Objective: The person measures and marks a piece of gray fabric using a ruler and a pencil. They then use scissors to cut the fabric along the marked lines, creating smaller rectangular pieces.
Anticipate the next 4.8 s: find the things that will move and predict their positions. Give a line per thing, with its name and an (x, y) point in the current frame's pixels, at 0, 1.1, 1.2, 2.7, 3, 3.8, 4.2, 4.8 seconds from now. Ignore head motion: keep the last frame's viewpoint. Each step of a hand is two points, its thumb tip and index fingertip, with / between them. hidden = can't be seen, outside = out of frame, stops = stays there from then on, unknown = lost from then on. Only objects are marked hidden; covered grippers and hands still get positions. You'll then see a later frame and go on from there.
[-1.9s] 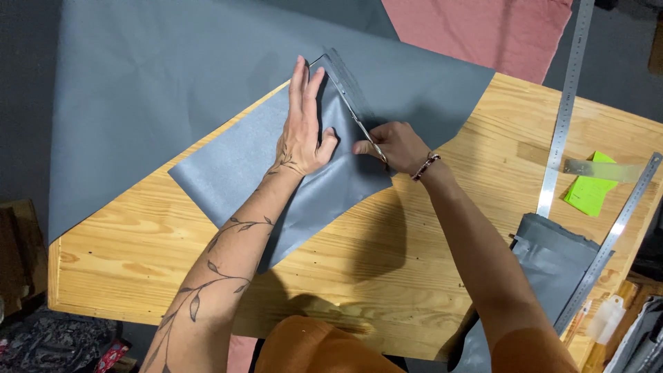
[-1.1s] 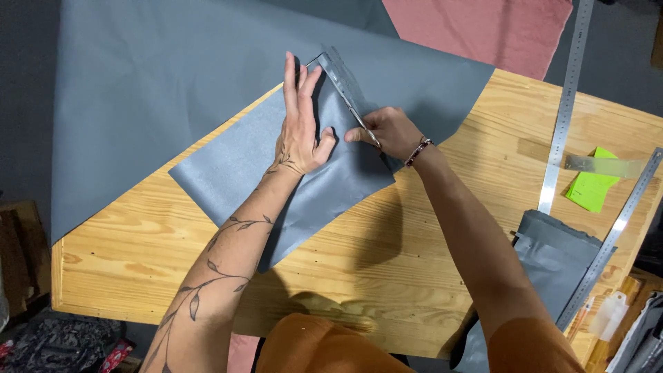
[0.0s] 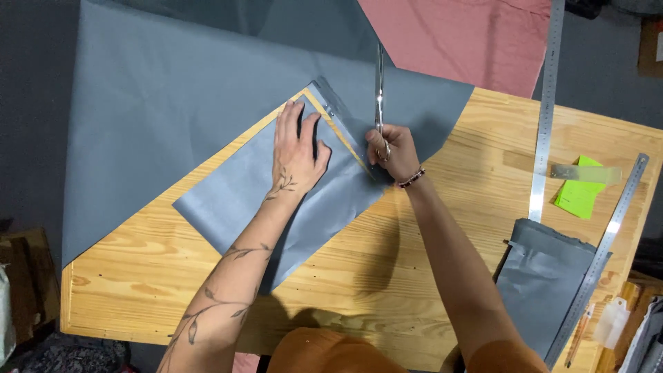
metal scissors: (380, 108) (479, 350) outside (458, 320) (464, 323) (504, 341) stops
large gray fabric sheet: (202, 98) (202, 98) (202, 98) (193, 94) (187, 85) (179, 67) (188, 59) (181, 63)
creased gray fabric rectangle: (264, 192) (283, 206) stops
narrow gray fabric strip: (340, 116) (340, 116) (340, 116) (340, 116) (376, 97) (390, 119) (378, 90) (385, 104)
left hand: (319, 141)/(318, 115) (300, 232)/(284, 201) (309, 253)/(296, 222) (349, 90)/(347, 69) (342, 83)/(344, 52) (342, 65)/(347, 63) (349, 73)/(353, 61) (378, 110)/(390, 95)
right hand: (364, 127)/(375, 153) (401, 297)/(403, 320) (402, 316)/(403, 335) (422, 311)/(428, 311) (409, 243)/(407, 240) (348, 66)/(351, 70) (407, 88)/(408, 92) (398, 119)/(403, 122)

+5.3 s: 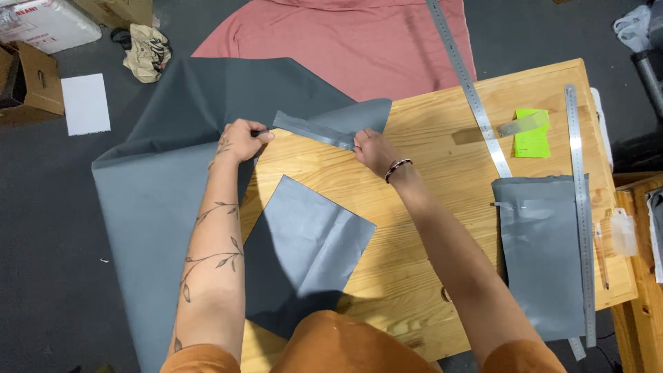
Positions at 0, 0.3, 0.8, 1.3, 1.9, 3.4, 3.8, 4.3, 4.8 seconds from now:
metal scissors: (446, 294) (446, 294) (446, 294) (446, 294) (446, 294) (446, 294) (446, 294) (504, 288) (445, 279)
large gray fabric sheet: (176, 184) (175, 181) (172, 180) (180, 179) (291, 275) stops
narrow gray fabric strip: (315, 131) (317, 131) (325, 131) (332, 132) (378, 188) (458, 307) (496, 281) (659, 147) hidden
left hand: (272, 135)/(268, 129) (264, 130)/(266, 125) (267, 126)/(264, 116) (271, 122)/(272, 124) (412, 223)/(420, 201) (432, 277)/(443, 285) (494, 274)/(496, 278) (474, 290)/(468, 276) (456, 286)/(455, 277)
right hand: (355, 150)/(362, 147) (361, 149)/(367, 146) (375, 139)/(374, 142) (380, 142)/(379, 147) (410, 220)/(411, 221) (507, 246)/(500, 239) (508, 299)/(507, 288) outside (541, 217)/(547, 209)

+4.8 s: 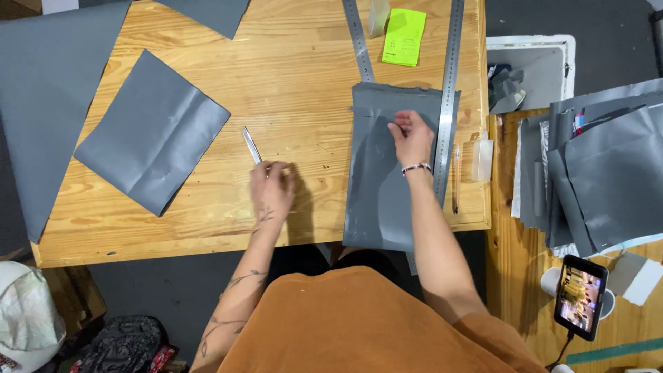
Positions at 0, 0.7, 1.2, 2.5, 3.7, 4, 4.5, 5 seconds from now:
metal scissors: (256, 155) (258, 163) (258, 163) (258, 163) hidden hidden (267, 183) (285, 230)
folded gray fabric panel: (394, 168) (395, 165) (390, 160) (325, 235) (225, 150) (244, 145) (266, 121) (274, 134)
left hand: (289, 176)/(287, 167) (361, 127)/(358, 124) (343, 130)/(340, 125) (278, 242)/(281, 240) (176, 162)/(173, 169) (212, 170)/(218, 177) (247, 150)/(251, 153) (265, 185)/(273, 187)
right hand: (391, 126)/(397, 117) (348, 174)/(346, 167) (317, 175)/(316, 173) (290, 172)/(310, 154) (350, 186)/(368, 170) (348, 192)/(363, 178) (274, 190)/(274, 183) (285, 238)/(297, 238)

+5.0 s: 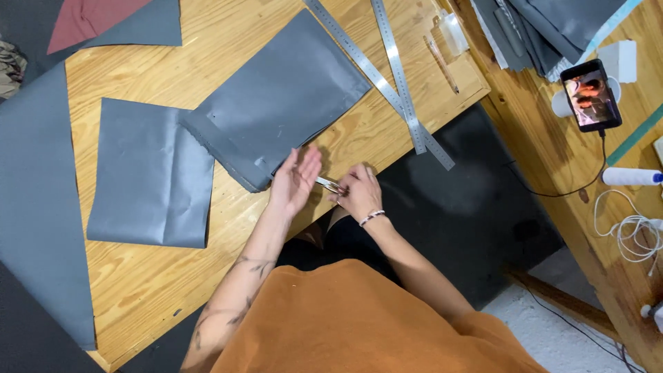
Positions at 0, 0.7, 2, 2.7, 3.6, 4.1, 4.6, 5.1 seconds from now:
metal scissors: (330, 185) (313, 202) (296, 195) (295, 194) (296, 193) (287, 187) (288, 189) (279, 184)
left hand: (295, 146)/(301, 149) (254, 179)/(245, 181) (271, 175)/(267, 173) (270, 175)/(267, 173) (270, 175)/(267, 172) (270, 175)/(267, 174) (264, 170)/(260, 174) (257, 159)/(252, 165)
right hand: (332, 198)/(343, 191) (314, 218)/(331, 228) (296, 212)/(319, 218) (296, 211)/(319, 216) (297, 214)/(321, 219) (288, 207)/(312, 211) (288, 211)/(313, 215) (280, 204)/(304, 210)

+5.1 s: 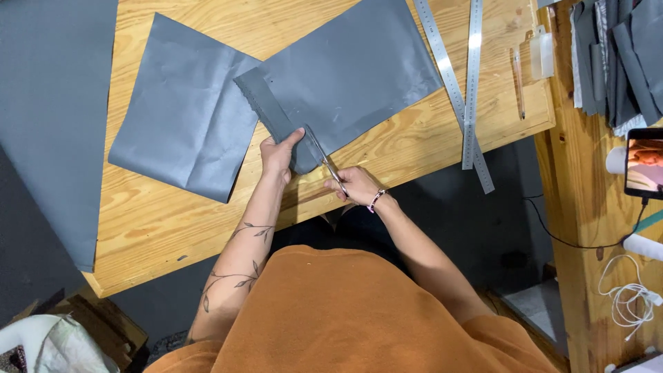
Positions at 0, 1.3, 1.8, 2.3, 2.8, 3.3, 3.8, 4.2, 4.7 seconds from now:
metal scissors: (327, 163) (327, 161) (318, 157) (325, 165) (324, 160) (323, 158) (321, 160) (322, 156) (306, 145)
folded gray fabric panel: (340, 77) (338, 80) (334, 87) (333, 87) (334, 89) (333, 89) (333, 89) (330, 89) (328, 91)
left hand: (305, 127)/(296, 131) (302, 134)/(296, 135) (302, 142)/(294, 143) (284, 126)/(281, 109) (290, 135)/(276, 109) (291, 135)/(275, 109) (291, 136)/(272, 107) (287, 134)/(262, 103) (289, 139)/(262, 107)
right hand: (319, 181)/(340, 194) (319, 176)/(339, 193) (313, 177)/(334, 187) (320, 184)/(339, 197) (323, 176)/(340, 190) (320, 180)/(341, 187) (317, 186)/(339, 192) (321, 173)/(340, 187) (304, 168)/(323, 173)

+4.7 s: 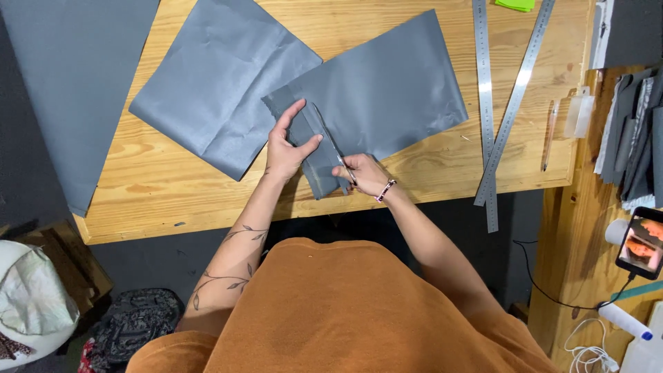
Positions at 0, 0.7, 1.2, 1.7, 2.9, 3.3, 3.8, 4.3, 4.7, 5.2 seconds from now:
metal scissors: (335, 146) (331, 147) (328, 144) (324, 137) (318, 129) (350, 111) (367, 99) (371, 105) stops
wide gray fabric offcut strip: hidden hidden hidden hidden (300, 152) (288, 147) (296, 170) (312, 181) (298, 173) (276, 163)
left hand: (320, 136)/(302, 98) (317, 138)/(299, 100) (304, 117)/(293, 91) (305, 119)/(293, 91) (302, 120)/(286, 91) (282, 126)/(271, 101) (304, 143)/(295, 124) (324, 153)/(324, 144) (292, 139)/(277, 112) (316, 186)/(314, 177)
right hand: (328, 169)/(344, 178) (320, 174)/(342, 183) (322, 172)/(340, 178) (315, 158)/(334, 168) (308, 153)/(332, 162) (334, 125)/(344, 143) (376, 133)/(387, 102) (327, 151)/(328, 152) (336, 169)/(336, 167) (335, 181)/(335, 181)

